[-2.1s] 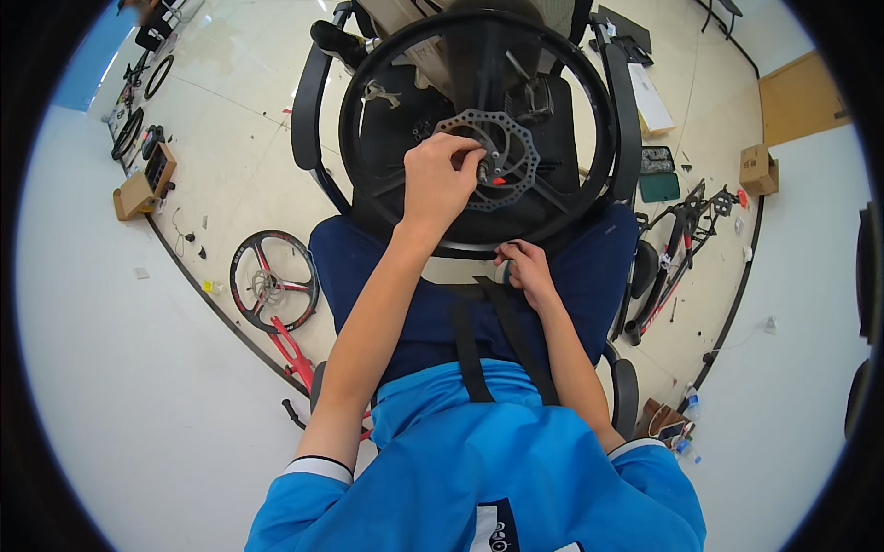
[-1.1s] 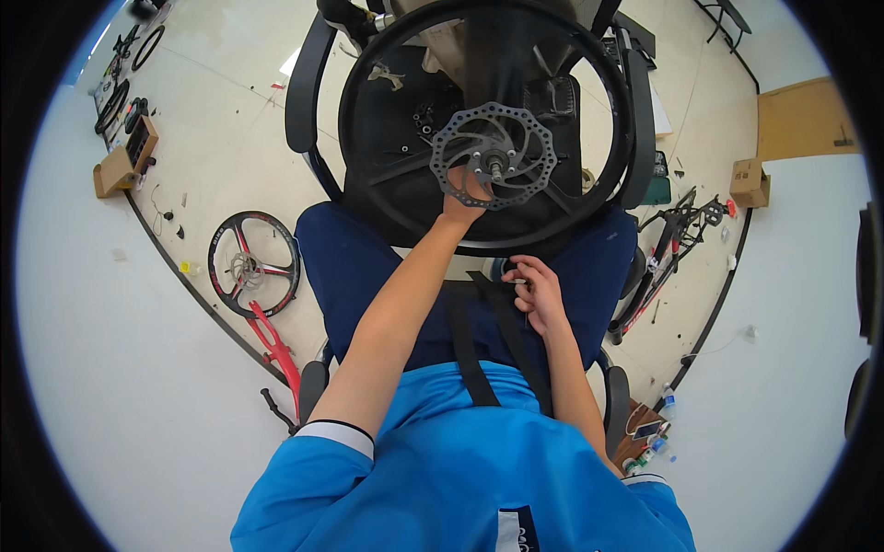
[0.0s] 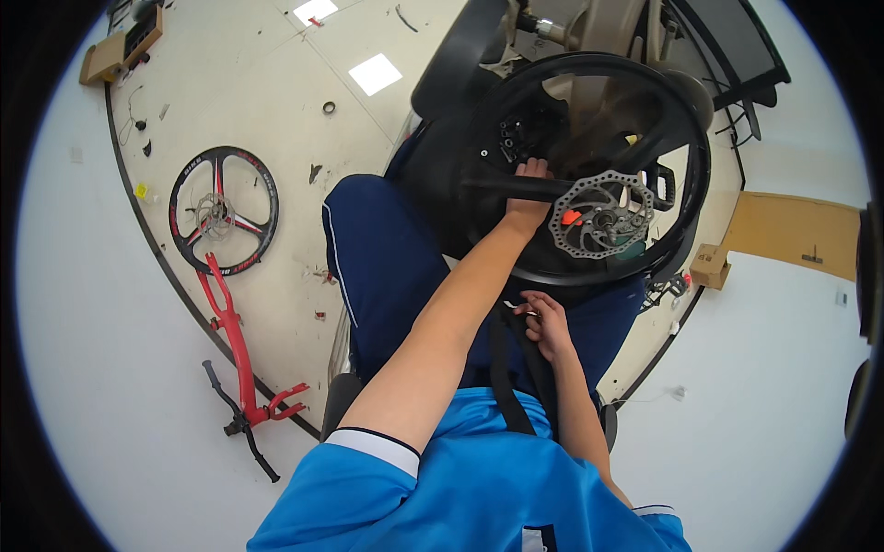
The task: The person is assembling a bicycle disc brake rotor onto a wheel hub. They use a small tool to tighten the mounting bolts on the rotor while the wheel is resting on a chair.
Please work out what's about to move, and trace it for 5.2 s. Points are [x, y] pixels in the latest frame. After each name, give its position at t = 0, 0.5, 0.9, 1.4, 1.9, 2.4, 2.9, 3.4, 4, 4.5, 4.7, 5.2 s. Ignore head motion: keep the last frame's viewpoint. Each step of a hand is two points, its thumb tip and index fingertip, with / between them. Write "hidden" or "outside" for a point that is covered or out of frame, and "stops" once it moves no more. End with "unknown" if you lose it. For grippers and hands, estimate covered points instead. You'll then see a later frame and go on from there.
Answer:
black L-shaped hex key: [528, 312] [525, 308] [544, 302] [536, 295] [538, 295] [537, 293] [644, 271] [638, 232] [638, 230] [631, 238] [619, 244] [615, 243]
small rotor bolt: hidden [520, 241] [574, 214] [594, 198] [598, 199] [596, 198] [597, 198] [597, 201] [598, 198] hidden hidden hidden
left hand: [546, 181]/[546, 176] [527, 240]/[516, 236] [566, 222]/[570, 210] [589, 199]/[590, 192] [595, 200]/[595, 191] [594, 197]/[592, 189] [590, 200]/[600, 192] [587, 201]/[601, 194] stops
right hand: [532, 298]/[521, 293] [528, 297]/[512, 302] [550, 284]/[533, 293] [544, 279]/[526, 288] [545, 278]/[528, 288] [543, 277]/[526, 286] [643, 265]/[637, 257] [632, 232]/[638, 224] [634, 231]/[639, 221] [617, 230]/[631, 225] [610, 233]/[625, 228] [610, 232]/[621, 226]

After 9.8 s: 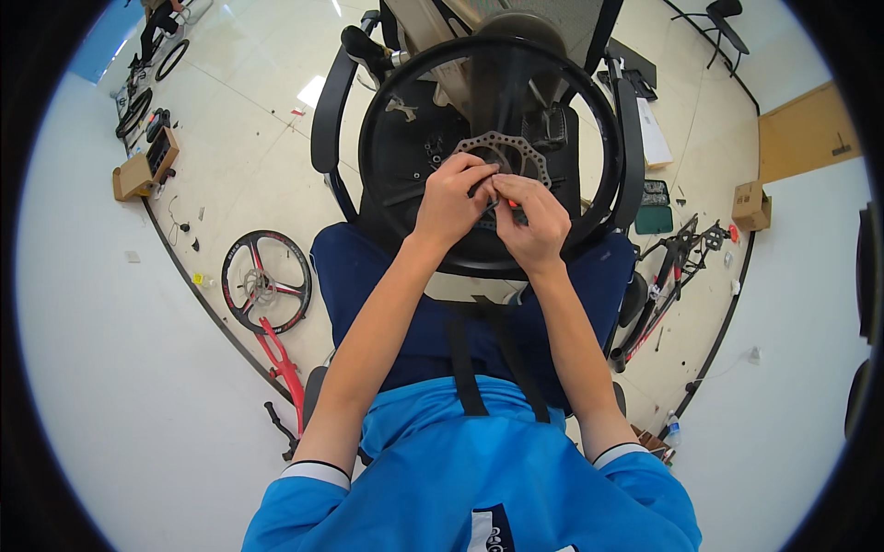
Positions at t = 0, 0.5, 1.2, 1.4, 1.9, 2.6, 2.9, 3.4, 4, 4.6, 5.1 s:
black L-shaped hex key: [506, 201] [494, 203] [503, 191] [505, 190] [510, 190] [495, 166] [525, 167] [512, 172] [516, 171] [504, 169] [518, 182]
left hand: [483, 182]/[495, 166] [486, 190]/[501, 169] [486, 186]/[494, 170] [488, 185]/[497, 171] [488, 185]/[496, 172] [490, 180]/[489, 171] [466, 176]/[463, 157] [496, 180]/[495, 169] stops
right hand: [499, 191]/[500, 182] [499, 198]/[486, 176] [505, 189]/[505, 179] [505, 188]/[507, 172] [496, 186]/[512, 179] [488, 174]/[493, 162] [536, 169]/[535, 155] [519, 178]/[517, 168] [524, 177]/[521, 168] [521, 166]/[520, 156] [525, 191]/[532, 186]

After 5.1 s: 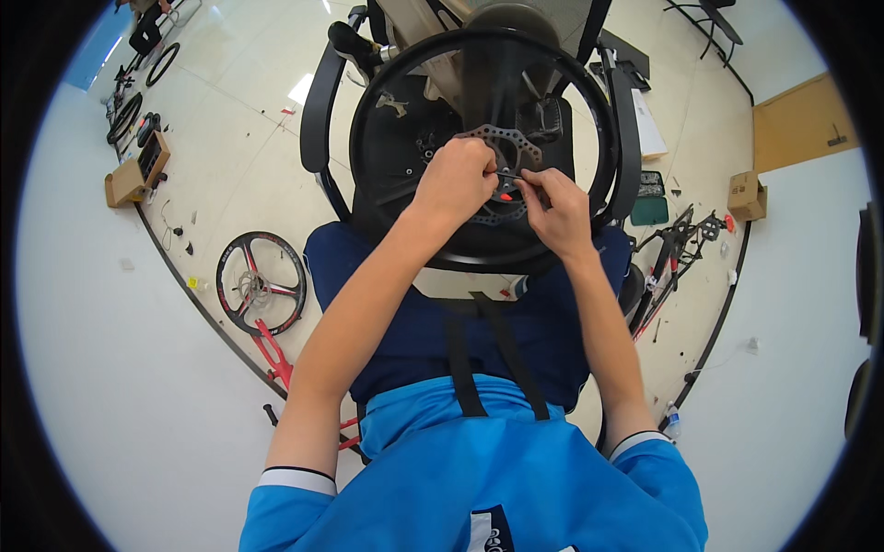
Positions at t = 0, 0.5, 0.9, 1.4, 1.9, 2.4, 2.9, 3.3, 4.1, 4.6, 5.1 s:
black L-shaped hex key: [511, 175] [504, 175] [499, 160] [485, 151] [505, 158] [500, 164] [509, 160] [539, 156] hidden hidden hidden
left hand: [490, 175]/[485, 169] [483, 169]/[478, 159] [487, 170]/[483, 161] [490, 166]/[476, 167] [488, 168]/[481, 168] [488, 171]/[480, 165] [438, 244]/[438, 243] [452, 263]/[451, 263] [442, 249]/[445, 254] [473, 119]/[459, 146] [399, 113]/[393, 125]
right hand: [519, 184]/[526, 179] [508, 184]/[517, 182] [517, 159]/[515, 152] [500, 145]/[496, 137] [520, 160]/[530, 151] [518, 164]/[524, 152] [523, 159]/[521, 153] [545, 160]/[542, 159] [526, 235]/[524, 231] [536, 141]/[517, 172] [579, 158]/[567, 167]

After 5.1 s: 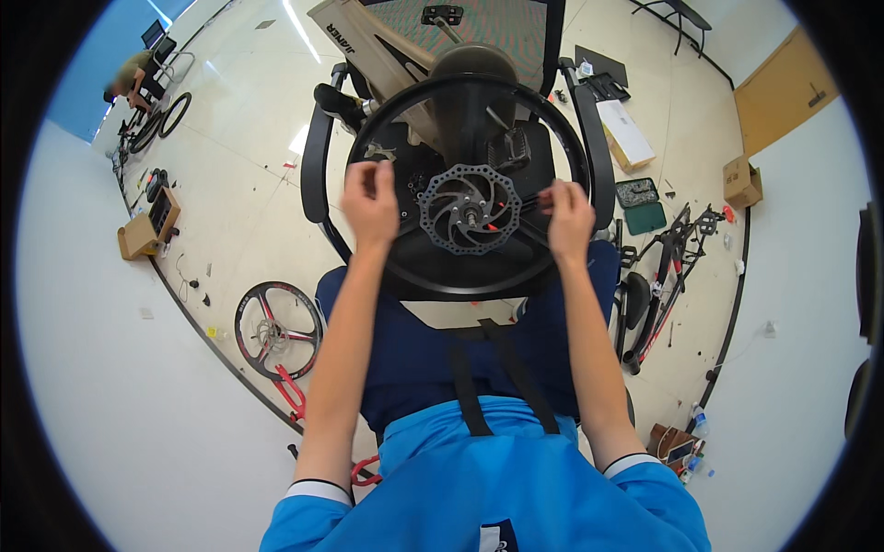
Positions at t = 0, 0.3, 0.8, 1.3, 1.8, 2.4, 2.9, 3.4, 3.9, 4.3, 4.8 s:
black three-spoke wheel with brake rotor: [470, 196] [468, 193] [468, 224] [468, 264] [460, 216] [472, 239] [465, 185] stops
left hand: [386, 162]/[383, 173] [386, 151]/[359, 157] [306, 213]/[339, 216] [298, 284]/[339, 282] [305, 212]/[340, 219] [351, 227]/[368, 235] [315, 155]/[340, 170] [350, 173]/[333, 163] [413, 284]/[398, 268] [430, 222]/[416, 207] [462, 220]/[459, 195]
right hand: [557, 180]/[547, 190] [564, 154]/[586, 138] [597, 193]/[603, 179] [628, 229]/[601, 235] [600, 201]/[580, 218] [571, 237]/[585, 235] [600, 190]/[605, 199] [583, 205]/[595, 201] [476, 252]/[478, 239] [481, 255]/[482, 251] [510, 221]/[510, 221]

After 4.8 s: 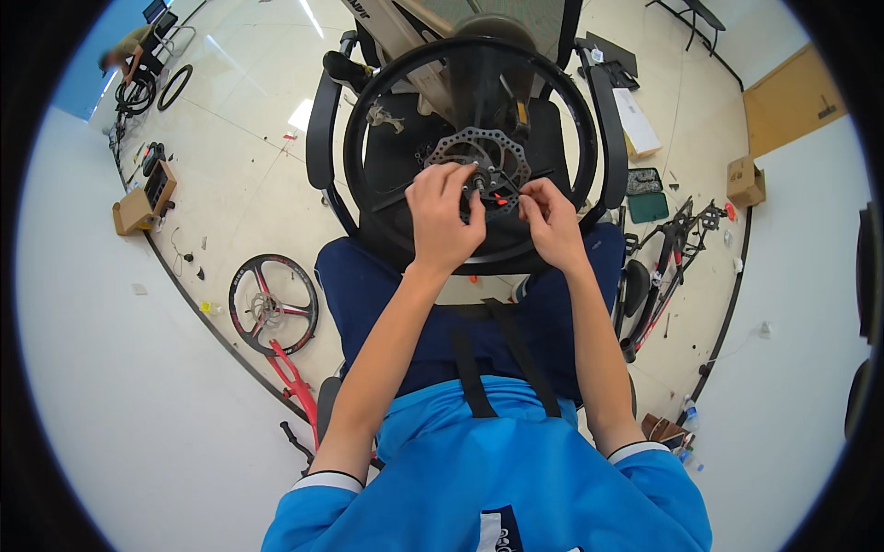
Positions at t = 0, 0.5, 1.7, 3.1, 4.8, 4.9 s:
black L-shaped hex key: [508, 189] [503, 187] [488, 197] [499, 198] stops
left hand: [474, 194]/[473, 168] [488, 183]/[491, 170] [481, 177]/[485, 165] [486, 192]/[491, 182] stops
right hand: [522, 199]/[522, 198] [511, 201]/[515, 202] [487, 201]/[494, 208] [508, 212]/[504, 217] [500, 204]/[511, 239] [505, 201]/[521, 234]

